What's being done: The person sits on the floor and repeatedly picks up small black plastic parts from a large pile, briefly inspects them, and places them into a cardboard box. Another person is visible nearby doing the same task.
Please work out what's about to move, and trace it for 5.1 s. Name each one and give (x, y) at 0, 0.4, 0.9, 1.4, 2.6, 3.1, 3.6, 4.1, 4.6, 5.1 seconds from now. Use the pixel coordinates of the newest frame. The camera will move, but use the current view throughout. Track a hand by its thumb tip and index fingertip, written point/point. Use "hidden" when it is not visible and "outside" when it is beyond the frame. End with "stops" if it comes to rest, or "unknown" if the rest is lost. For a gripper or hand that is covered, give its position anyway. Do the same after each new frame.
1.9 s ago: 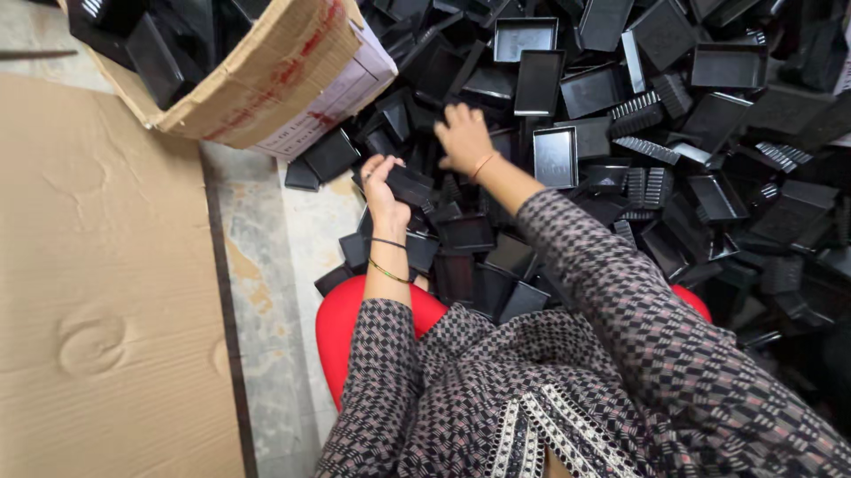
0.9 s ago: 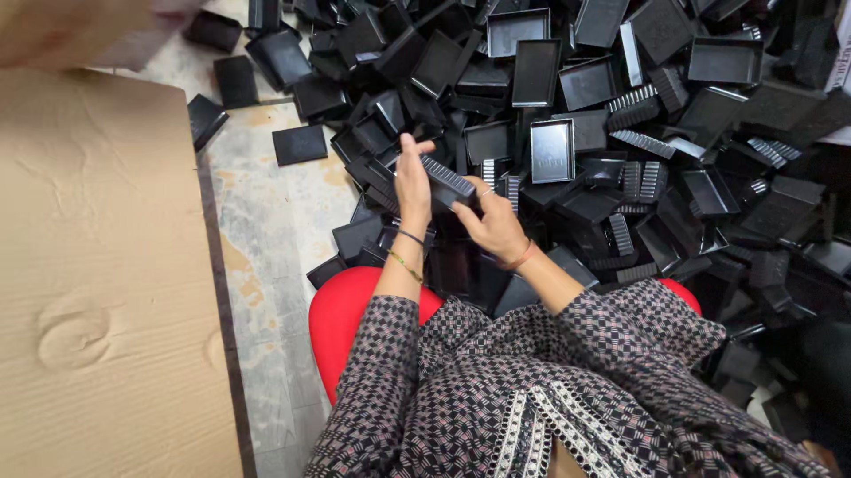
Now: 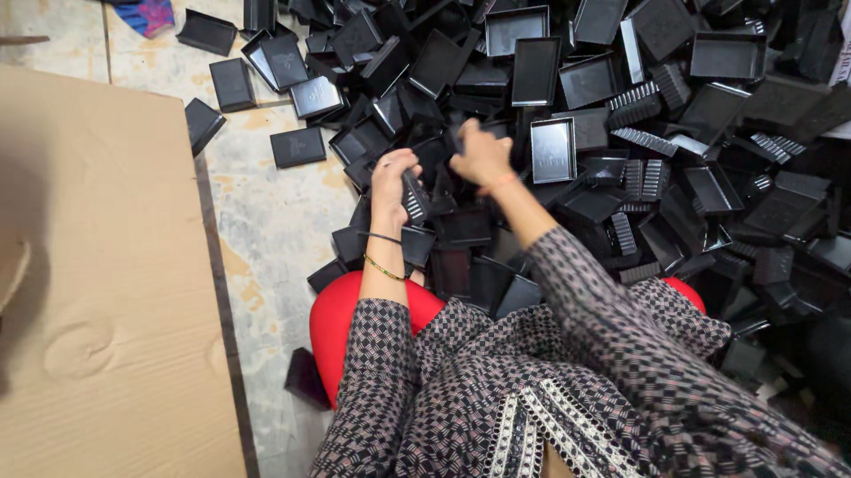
black plastic case: (414, 197) (401, 188) (440, 203) (429, 213) hidden hidden hidden (223, 56) stops
black ribbed plastic case: hidden hidden (473, 153) (468, 178) hidden hidden hidden (253, 80) stops
black plastic case: (306, 377) (306, 377) (306, 377) (306, 377) hidden (290, 335) (231, 86) (278, 112) stops
black plastic case: hidden hidden hidden hidden hidden hidden hidden (442, 193) (436, 207) (471, 182)
left hand: (412, 155)/(410, 152) (381, 136)/(385, 133) (435, 152)/(453, 155) (466, 170)/(473, 166) (201, 197)/(190, 186) (300, 333)/(267, 318) (386, 97)/(313, 56) (429, 168)/(412, 143) (425, 163)/(441, 173) (439, 169)/(465, 156)
right hand: (455, 162)/(467, 132) (445, 159)/(454, 143) (497, 150)/(492, 134) (495, 188)/(492, 163) (417, 144)/(431, 126) (495, 235)/(500, 211) (482, 208)/(480, 207) (485, 168)/(485, 166) (480, 158)/(472, 148) (476, 217)/(493, 183)

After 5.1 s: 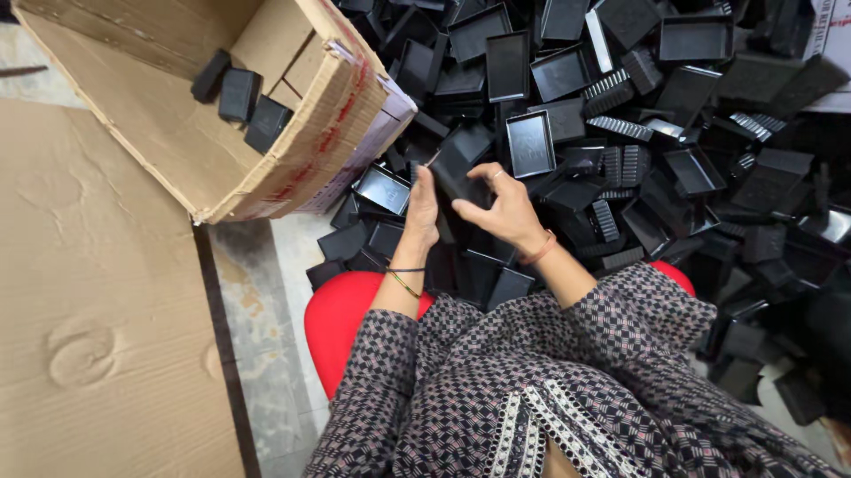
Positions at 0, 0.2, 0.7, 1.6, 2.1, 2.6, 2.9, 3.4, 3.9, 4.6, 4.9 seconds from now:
black plastic case: (455, 179) (445, 185) (445, 189) (308, 28) (224, 90) stops
black plastic case: hidden hidden hidden hidden hidden (382, 182) (448, 171) (445, 163) (422, 191) (405, 199) (387, 190)
left hand: (417, 167)/(443, 154) (392, 161)/(432, 146) (389, 163)/(429, 148) (342, 163)/(359, 150) (362, 157)/(373, 150) (392, 169)/(384, 152) (437, 168)/(440, 162) (405, 154)/(429, 149) (391, 157)/(427, 153) (374, 164)/(411, 172) (357, 164)/(394, 167)
right hand: (454, 210)/(468, 176) (447, 210)/(457, 179) (440, 218)/(452, 186) (375, 58)/(388, 50) (441, 154)/(456, 142) (453, 186)/(460, 152) (461, 173)/(462, 145) (454, 191)/(469, 145) (444, 218)/(442, 180) (429, 235)/(432, 190) (427, 197)/(436, 168)

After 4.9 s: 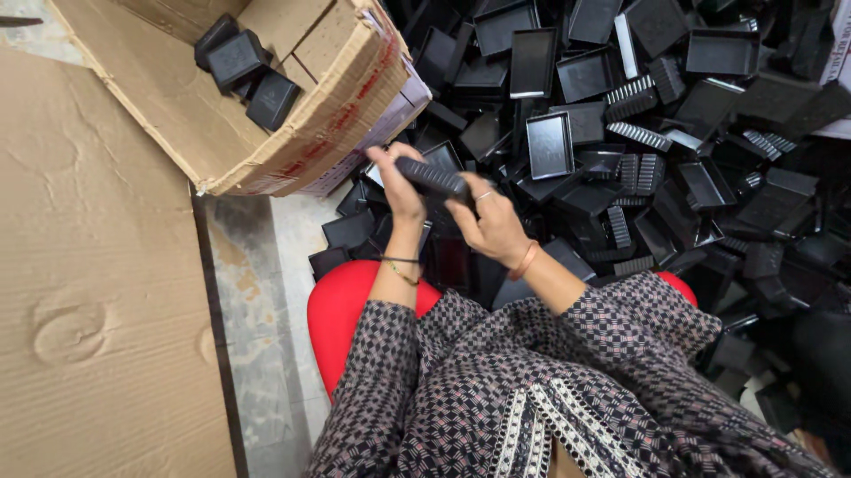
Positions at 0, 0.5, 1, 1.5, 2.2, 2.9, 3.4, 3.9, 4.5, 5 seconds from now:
black plastic case: (432, 179) (219, 38) (219, 38) (219, 38) (219, 38) (219, 38) (219, 38) (219, 38) (219, 38) hidden
black plastic case: hidden hidden (420, 156) (428, 188) (485, 175) (453, 175) (447, 177) (458, 165) (349, 118) (234, 68)
left hand: (375, 150)/(411, 157) (374, 148)/(368, 144) (428, 145)/(402, 116) (419, 147)/(418, 147) (465, 164)/(464, 171) (407, 145)/(448, 137) (445, 160)/(442, 131) (435, 143)/(437, 148) (372, 141)/(374, 128) (408, 141)/(418, 147)
right hand: (451, 191)/(463, 161) (429, 92)/(429, 88) (453, 149)/(452, 153) (474, 142)/(478, 136) (480, 163)/(490, 132) (455, 196)/(467, 161) (464, 186)/(467, 161) (470, 182)/(469, 159) (433, 40)/(443, 19) (459, 156)/(465, 150)

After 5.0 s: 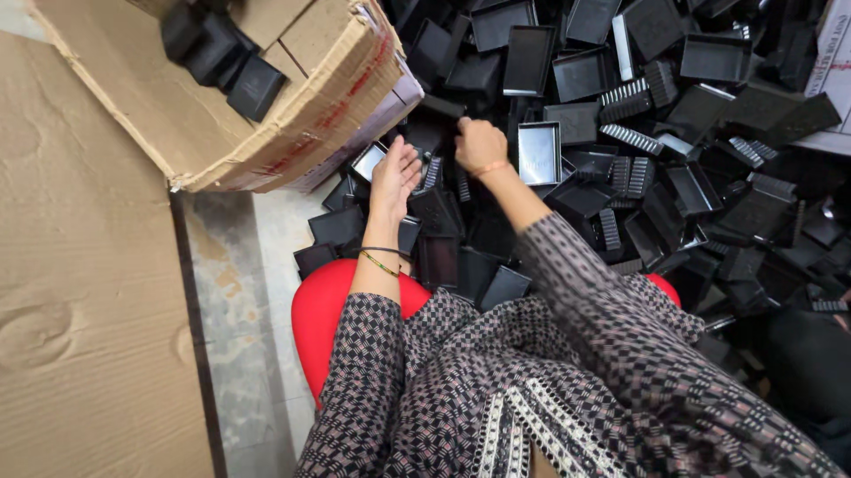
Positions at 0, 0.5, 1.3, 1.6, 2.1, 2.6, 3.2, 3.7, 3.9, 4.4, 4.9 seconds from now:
black plastic case: hidden (403, 171) (417, 175) (425, 180) (534, 185) (510, 237) (504, 242) (402, 269) hidden hidden hidden
black plastic case: hidden hidden hidden hidden (273, 274) (273, 274) (273, 274) (273, 274) (273, 274) (266, 267) (200, 294)
left hand: (401, 136)/(410, 142) (387, 139)/(388, 130) (404, 137)/(407, 131) (410, 139)/(415, 139) (513, 183)/(521, 188) (472, 192)/(500, 189) (510, 239)/(499, 191) (370, 252)/(362, 234) (219, 274)/(215, 259) (295, 273)/(233, 266) (246, 293)/(154, 296)
right hand: (453, 153)/(459, 147) (503, 207)/(499, 168) unknown

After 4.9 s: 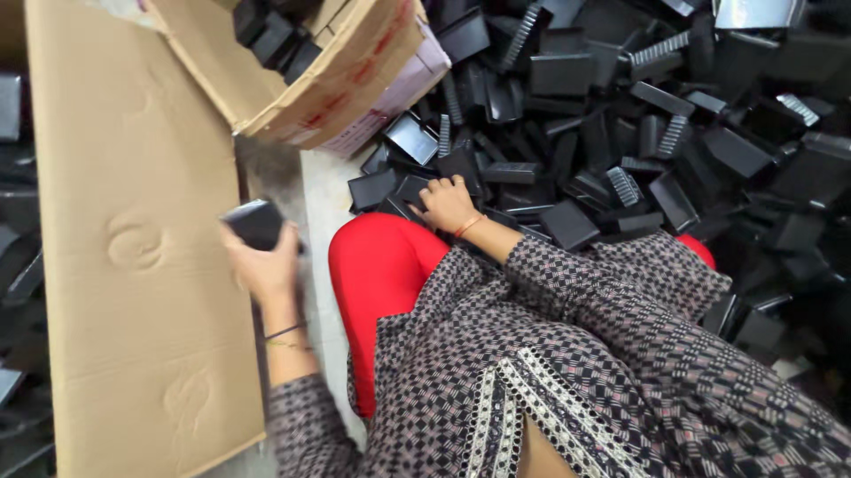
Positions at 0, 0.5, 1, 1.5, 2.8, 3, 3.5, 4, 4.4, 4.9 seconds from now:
black plastic case: (255, 224) (385, 125) hidden hidden hidden hidden hidden hidden hidden hidden
black plastic tray: hidden hidden hidden (363, 205) (405, 176) (418, 158) stops
left hand: (290, 222)/(220, 218) (392, 127)/(374, 96) (351, 243)/(356, 252) (371, 223)/(371, 224) (396, 192)/(361, 187) (395, 202)/(371, 218) (422, 188)/(401, 197) (399, 177)/(392, 184) (393, 175)/(388, 171) (403, 156)/(387, 161)
right hand: (419, 210)/(433, 197) (470, 196)/(472, 180) (561, 135)/(587, 101) (475, 248)/(478, 216) (487, 238)/(497, 206) (486, 240)/(496, 210) (489, 240)/(498, 207) (490, 241)/(492, 205) stops

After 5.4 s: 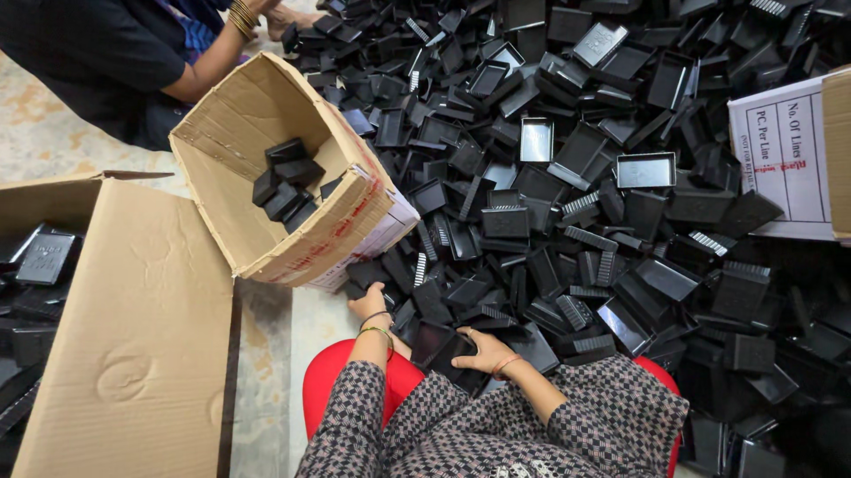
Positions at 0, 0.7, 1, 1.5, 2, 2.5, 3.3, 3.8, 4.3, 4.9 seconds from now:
bunch of black plastic trays: (445, 353) (461, 295) (549, 198) hidden hidden hidden hidden hidden hidden hidden
black plastic tray: (368, 276) (407, 247) (405, 267) (405, 267) (405, 267) (405, 267) (405, 267) hidden hidden hidden
left hand: (380, 278)/(350, 293) (415, 267)/(414, 266) (480, 226)/(443, 216) (452, 171)/(454, 154) (460, 171)/(446, 155) (465, 217)/(460, 212) (443, 252)/(437, 246) (442, 249)/(416, 219) (407, 239)/(408, 233) (414, 241)/(414, 234)
right hand: (453, 365)/(458, 328) (489, 305)/(495, 269) (545, 227)/(594, 207) (523, 192)/(546, 162) (517, 175)/(522, 168) (522, 221)/(530, 212) (463, 193)/(479, 172) (442, 228)/(439, 213) (454, 122)/(451, 117) (472, 127)/(471, 118)

